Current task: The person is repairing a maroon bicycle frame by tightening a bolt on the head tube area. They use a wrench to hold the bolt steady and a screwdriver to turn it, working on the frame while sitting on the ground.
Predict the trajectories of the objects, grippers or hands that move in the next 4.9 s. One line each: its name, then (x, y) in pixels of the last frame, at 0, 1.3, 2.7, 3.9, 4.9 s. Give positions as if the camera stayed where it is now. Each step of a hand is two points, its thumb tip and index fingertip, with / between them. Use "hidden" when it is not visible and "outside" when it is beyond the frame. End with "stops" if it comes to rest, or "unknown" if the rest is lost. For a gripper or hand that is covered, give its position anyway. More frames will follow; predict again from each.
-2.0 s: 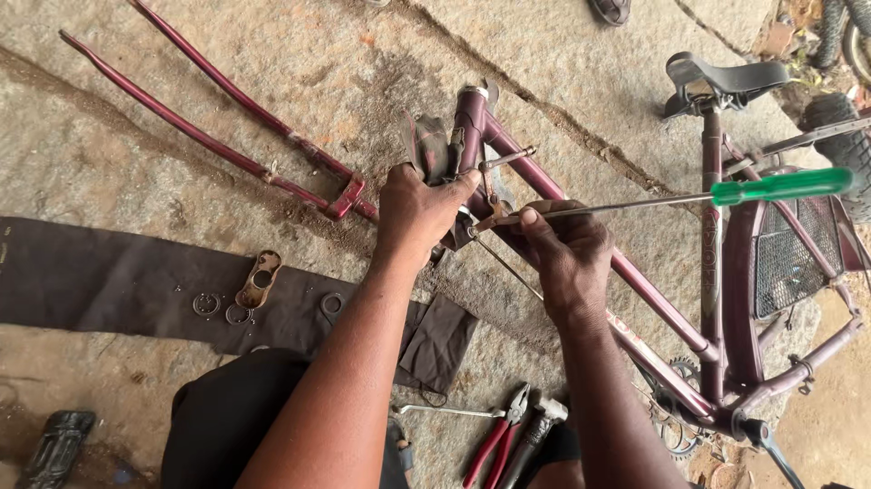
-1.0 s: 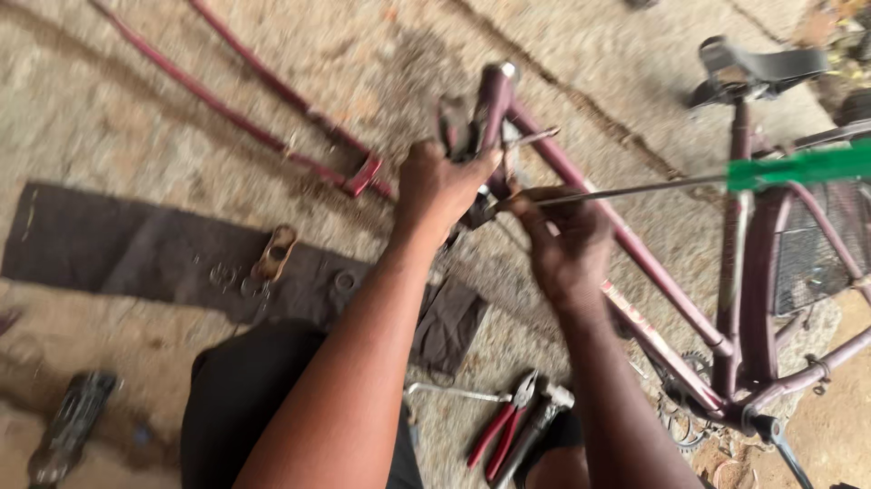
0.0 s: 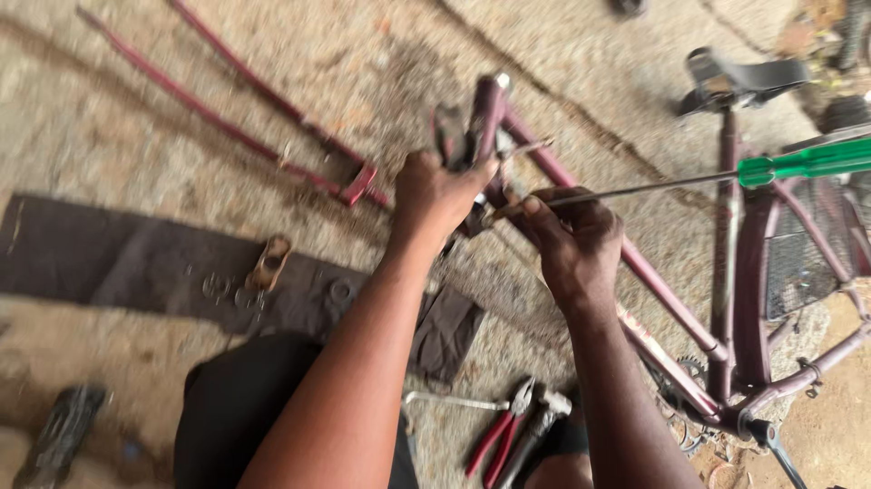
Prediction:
left hand: (490, 166)/(466, 179) (494, 162)/(467, 175) (495, 156)/(450, 160) (500, 161)/(473, 170) (494, 160)/(471, 171)
right hand: (531, 201)/(536, 195) (531, 203)/(538, 206) (549, 190)/(550, 192) (535, 198)/(539, 199) (528, 208)/(533, 210)

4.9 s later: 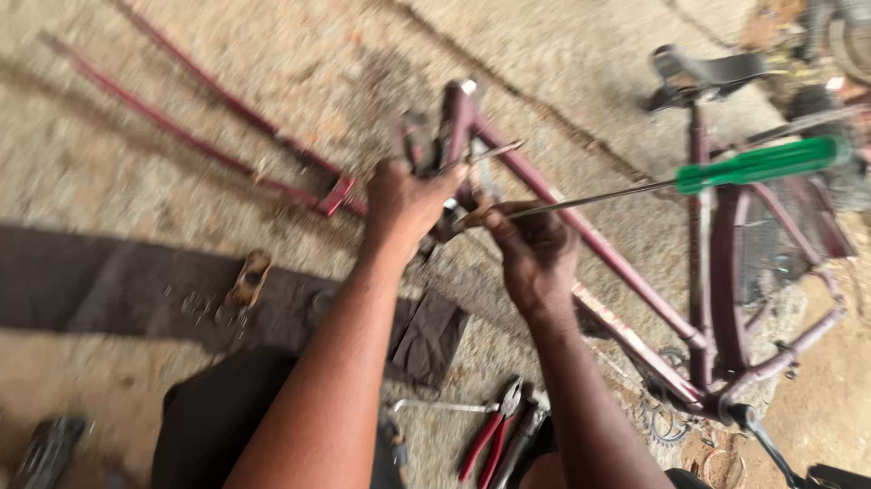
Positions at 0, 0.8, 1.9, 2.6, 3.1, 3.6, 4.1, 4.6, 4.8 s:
long screwdriver with green handle: (656, 186) hidden (527, 300) (588, 351) (586, 330) (600, 373) (607, 343) (588, 335) (580, 368)
small dirty grey rag: (419, 143) (421, 177) (377, 169) (427, 165) (422, 165) (441, 176) (430, 165) (437, 165) (446, 173)
left hand: (460, 172)/(439, 184) (465, 189)/(428, 190) (421, 199)/(389, 200) (470, 191)/(436, 207) (467, 195)/(435, 206) (470, 194)/(432, 197) (467, 190)/(439, 199) (474, 192)/(439, 193) (475, 192)/(435, 196)
right hand: (497, 217)/(501, 218) (480, 253)/(488, 238) (475, 234)/(470, 227) (506, 254)/(507, 241) (494, 253)/(496, 239) (500, 252)/(503, 238) (494, 241)/(498, 227) (493, 247)/(498, 236) (497, 244)/(501, 229)

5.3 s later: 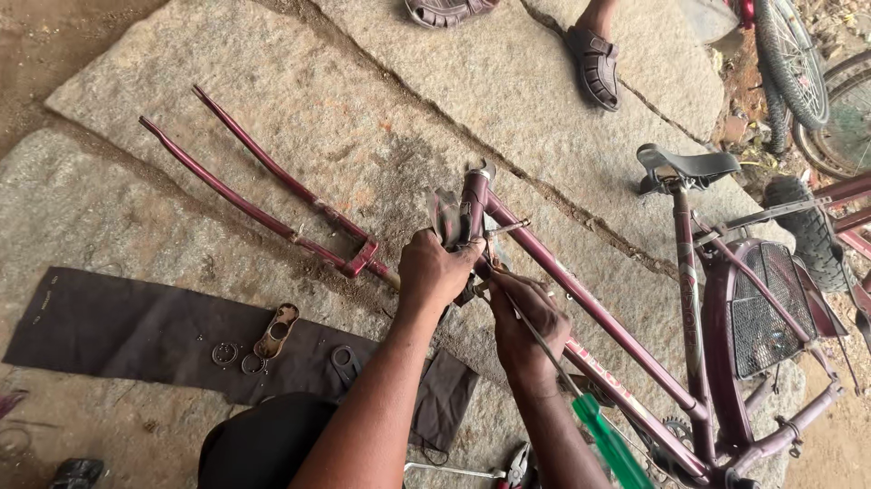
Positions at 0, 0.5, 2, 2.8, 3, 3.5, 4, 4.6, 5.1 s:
long screwdriver with green handle: (572, 388) (567, 403) (593, 374) (594, 392) (604, 379) (610, 253) (608, 235) (578, 239) (559, 243)
small dirty grey rag: (446, 220) (450, 218) (448, 209) (447, 210) (446, 211) (450, 210) (444, 207) (422, 206) (404, 201)
left hand: (482, 246)/(455, 253) (480, 247)/(448, 249) (479, 243)/(446, 250) (476, 240)/(452, 245) (481, 237)/(450, 239) (484, 235)/(450, 242) (477, 232)/(452, 241) (463, 226)/(429, 220) (448, 222)/(423, 221)
right hand: (496, 290)/(497, 281) (501, 293)/(506, 281) (506, 291)/(508, 282) (508, 283)/(510, 273) (511, 291)/(514, 282) (543, 255)/(529, 261) (526, 248)/(519, 256) (508, 243)/(501, 245) (494, 240)/(485, 245)

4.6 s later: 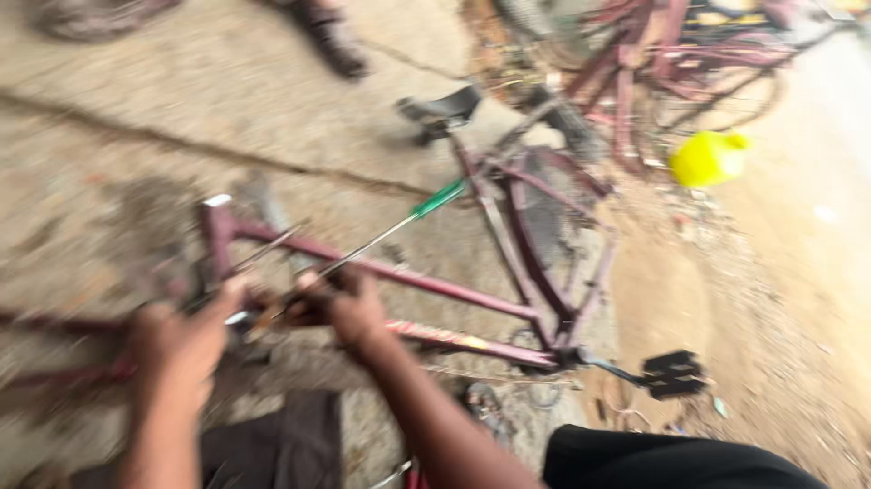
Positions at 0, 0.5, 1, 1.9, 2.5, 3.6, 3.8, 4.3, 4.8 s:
long screwdriver with green handle: (374, 240) (357, 253) (355, 248) (354, 238) (471, 209) (426, 396) (411, 400) (358, 378) (361, 389)
small dirty grey rag: (177, 283) (144, 290) (148, 287) (155, 280) (168, 279) (201, 275) (194, 279) (178, 276) (180, 254)
left hand: (240, 284)/(202, 289) (218, 288)/(192, 297) (222, 285)/(200, 299) (222, 291)/(198, 316) (228, 290)/(208, 308) (258, 282)/(231, 307) (257, 283)/(232, 308) (243, 290)/(224, 312) (242, 283)/(202, 302)
right hand: (302, 279)/(300, 280) (283, 284)/(280, 290) (283, 282)/(281, 284) (286, 282)/(283, 285) (426, 234)/(417, 237) (316, 334)/(312, 307) (312, 343)/(305, 319) (291, 334)/(284, 313) (294, 328)/(283, 305)

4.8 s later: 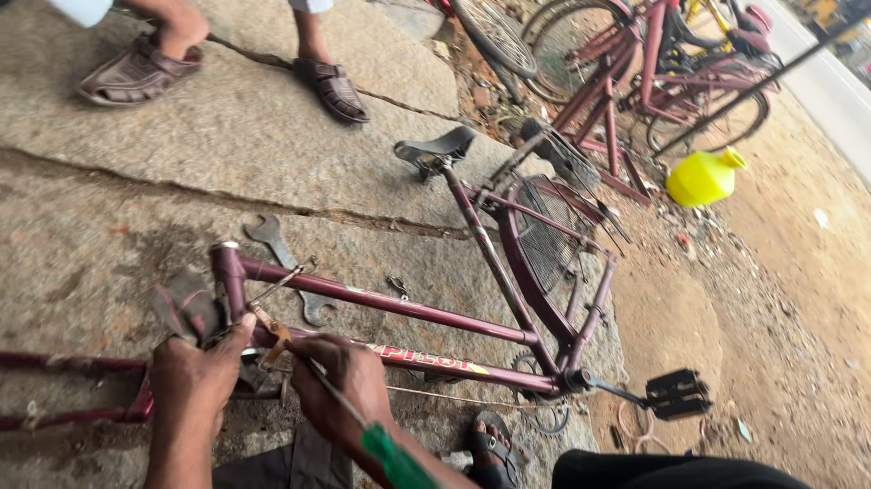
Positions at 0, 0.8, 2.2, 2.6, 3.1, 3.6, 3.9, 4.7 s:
long screwdriver with green handle: (362, 425) (371, 425) (437, 390) (428, 380) (439, 404) (421, 390) (423, 325) (437, 340)
small dirty grey rag: (189, 307) (174, 332) (224, 308) (216, 314) (223, 309) (222, 310) (228, 297) (278, 312)
left hand: (248, 329)/(212, 350) (254, 331)/(219, 345) (270, 330)/(238, 348) (268, 332)/(241, 350) (267, 329)/(242, 344) (269, 325)/(241, 338) (252, 330)/(212, 319) (261, 350)/(277, 315)
right hand: (294, 370)/(283, 348) (302, 383)/(288, 358) (321, 357)/(316, 340) (312, 360)/(310, 343) (308, 358)/(303, 344) (291, 340)/(288, 323) (311, 309)/(310, 295) (340, 315)/(345, 303)

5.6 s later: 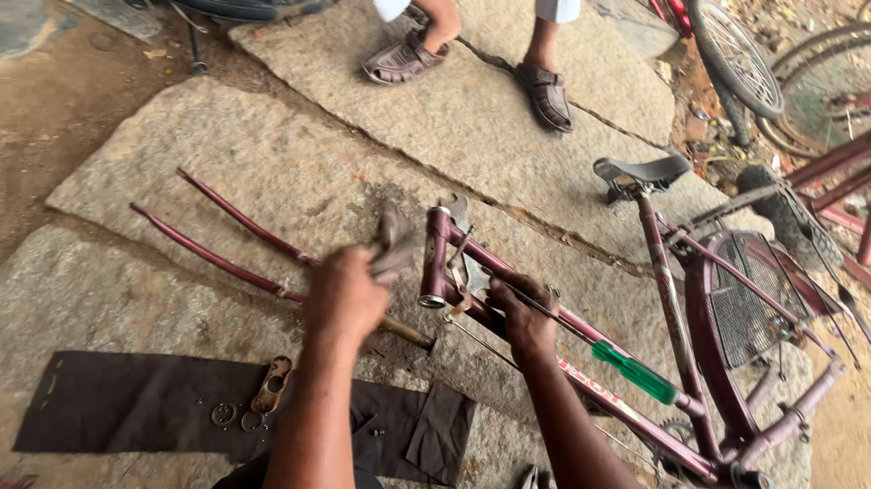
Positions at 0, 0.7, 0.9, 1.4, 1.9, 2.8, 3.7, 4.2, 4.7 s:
long screwdriver with green handle: (578, 333) (600, 329) (606, 340) (585, 351) (563, 361) (565, 340) (591, 370) (527, 388) (544, 380)
small dirty grey rag: (392, 246) (482, 300) (394, 237) (435, 258) (442, 256) (437, 253) (442, 251) (440, 255) (438, 258)
left hand: (387, 284)/(394, 275) (445, 290)/(447, 247) (411, 251)/(390, 235) (445, 270)/(422, 268) (445, 276)/(421, 273) (445, 271)/(422, 267) stops
right hand: (496, 283)/(497, 277) (503, 288)/(503, 282) (499, 291)/(497, 289) (475, 298)/(478, 292) (463, 296)/(467, 287) (462, 286)/(464, 275) (484, 297)/(485, 286) (461, 301)/(461, 289) (468, 295)/(470, 281)

